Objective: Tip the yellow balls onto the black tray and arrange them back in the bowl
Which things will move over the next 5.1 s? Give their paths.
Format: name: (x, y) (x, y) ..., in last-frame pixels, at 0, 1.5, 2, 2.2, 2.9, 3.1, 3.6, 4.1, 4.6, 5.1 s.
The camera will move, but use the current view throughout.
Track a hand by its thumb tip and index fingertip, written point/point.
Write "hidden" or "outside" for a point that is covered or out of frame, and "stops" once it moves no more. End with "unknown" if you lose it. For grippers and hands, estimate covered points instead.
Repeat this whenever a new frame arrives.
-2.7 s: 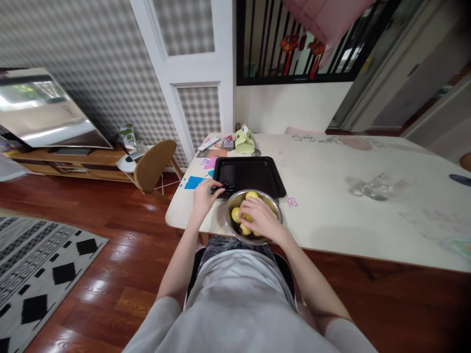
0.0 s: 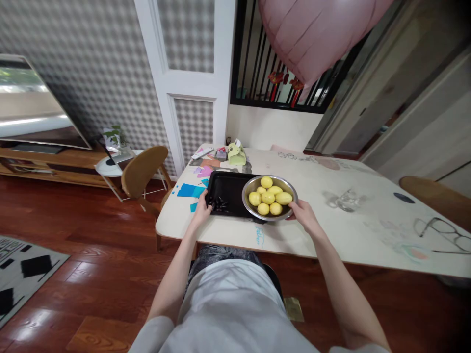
stainless steel bowl: (269, 198) (260, 182) (254, 178) (255, 177) (279, 170) (274, 194) (243, 234) (241, 239) (241, 233) (247, 235)
yellow ball: hidden hidden hidden hidden (259, 185) (261, 184) (275, 179) stops
left hand: (209, 206)/(208, 190) (259, 198)/(246, 179) (264, 196)/(245, 176) (263, 196)/(245, 177) (259, 195)/(244, 178) (245, 195)/(237, 180) (239, 223)/(244, 208) (225, 223)/(242, 211) (229, 213)/(240, 204) (228, 215)/(237, 212)
right hand: (288, 203)/(283, 206) (272, 176)/(271, 175) (268, 174)/(267, 169) (268, 175)/(268, 167) (292, 172)/(295, 163) (298, 191)/(292, 194) (260, 220)/(255, 223) (258, 221)/(254, 229) (260, 209)/(256, 214) (254, 200)/(247, 192)

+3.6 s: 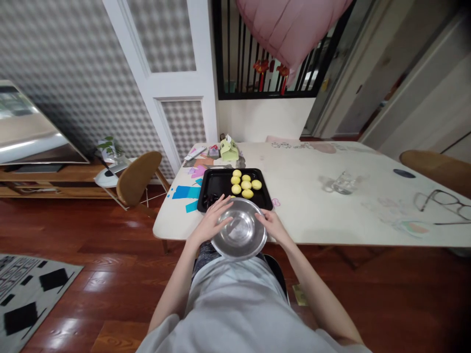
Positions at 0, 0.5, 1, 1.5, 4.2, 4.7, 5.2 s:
yellow ball: (247, 194) (247, 194) (247, 194) (246, 189) (247, 222) stops
left hand: (232, 218)/(236, 202) (220, 220)/(235, 206) (223, 209)/(233, 200) (221, 211)/(229, 208) (222, 214)/(227, 209) (224, 206)/(229, 199) (231, 201)/(240, 198)
right hand: (253, 213)/(250, 216) (252, 214)/(250, 222) (253, 202)/(251, 207) (249, 193)/(241, 187) unknown

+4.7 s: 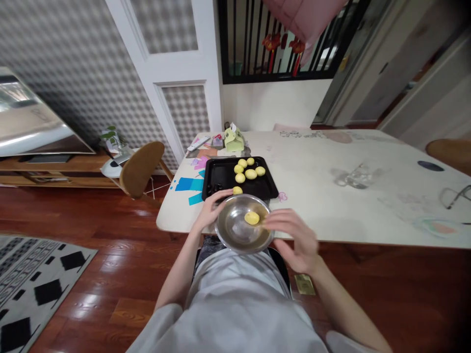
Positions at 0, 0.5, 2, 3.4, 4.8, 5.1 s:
yellow ball: (240, 177) (240, 177) (240, 177) (232, 216) (238, 227) (237, 228)
yellow ball: (237, 190) (237, 190) (238, 212) stops
left hand: (227, 201)/(233, 193) (235, 195)/(244, 192) (237, 214)/(244, 206) (231, 221)/(236, 212) (236, 231)/(242, 222) (236, 234)/(241, 223)
right hand: (263, 238)/(257, 228) (252, 240)/(245, 240) (256, 230)/(247, 226) stops

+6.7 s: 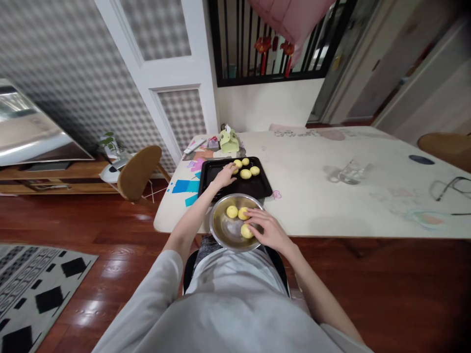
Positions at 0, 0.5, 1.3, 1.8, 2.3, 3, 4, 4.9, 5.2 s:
yellow ball: (235, 170) (228, 172) (225, 221) (227, 224) (227, 223) hidden (232, 230) stops
yellow ball: (245, 174) (245, 174) (245, 174) (245, 174) (245, 174) (245, 174) (243, 173) (238, 214) (237, 215)
left hand: (235, 178)/(240, 168) (227, 179)/(232, 171) (225, 229)/(230, 217) (227, 231)/(230, 219) (228, 232)/(231, 218) (242, 247)/(247, 227) (233, 238)/(240, 223) (230, 238)/(236, 223) (229, 239)/(237, 225)
right hand: (249, 226)/(243, 226) (248, 226)/(243, 226) (248, 226)/(243, 225) (248, 225)/(242, 225) (247, 227)/(241, 224) (245, 234)/(240, 215) (247, 177)/(242, 170) (241, 220)/(236, 209) (239, 222)/(234, 211)

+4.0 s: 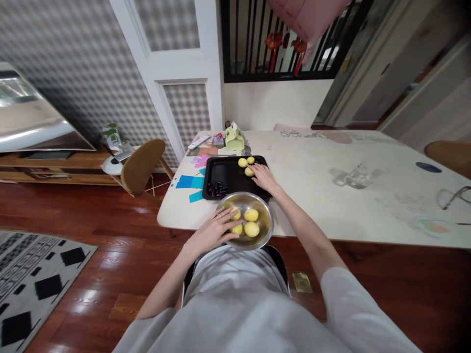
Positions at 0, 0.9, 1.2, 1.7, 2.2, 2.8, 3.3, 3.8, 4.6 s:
yellow ball: (250, 160) (250, 160) (250, 160) (250, 160) (250, 160) (250, 160) (250, 160) (252, 160) (245, 199)
yellow ball: (249, 172) (243, 213) (242, 214) (243, 216) (242, 210) stops
left hand: (238, 237)/(245, 222) (234, 236)/(240, 222) (233, 238)/(242, 224) (233, 247)/(239, 228) (239, 246)/(246, 219) (239, 242)/(245, 221) (254, 180)/(263, 170) (250, 165)/(255, 162) (246, 205)/(251, 196)
right hand: (252, 176)/(248, 168) (246, 219)/(241, 208) (244, 221)/(239, 209) (243, 221)/(238, 210) (245, 216)/(240, 203) (253, 214)/(247, 207) (265, 218)/(253, 213) stops

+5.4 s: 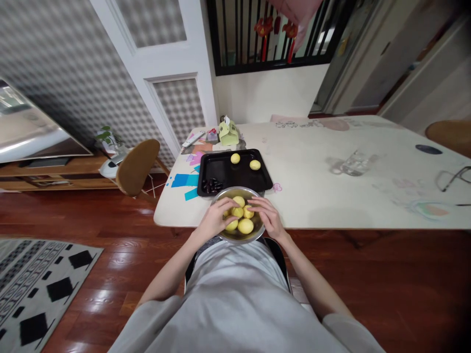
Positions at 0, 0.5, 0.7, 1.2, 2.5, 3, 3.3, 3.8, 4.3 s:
yellow ball: (255, 165) (255, 165) (255, 165) (255, 165) (255, 165) (255, 165) (255, 165) (253, 167) (242, 216)
left hand: (240, 216)/(243, 208) (236, 217)/(243, 209) (237, 217)/(242, 211) (239, 217)/(245, 211) (239, 215)/(241, 208) (238, 216)/(242, 206) (238, 212)/(242, 203) (221, 222)/(231, 217) (215, 224)/(228, 215)
right hand: (259, 212)/(247, 211) (259, 213)/(247, 210) (259, 216)/(245, 213) (264, 214)/(248, 205) (263, 214)/(247, 203) (266, 206)/(252, 198) (261, 175)/(256, 165) (250, 170)/(248, 162) (242, 225)/(236, 210)

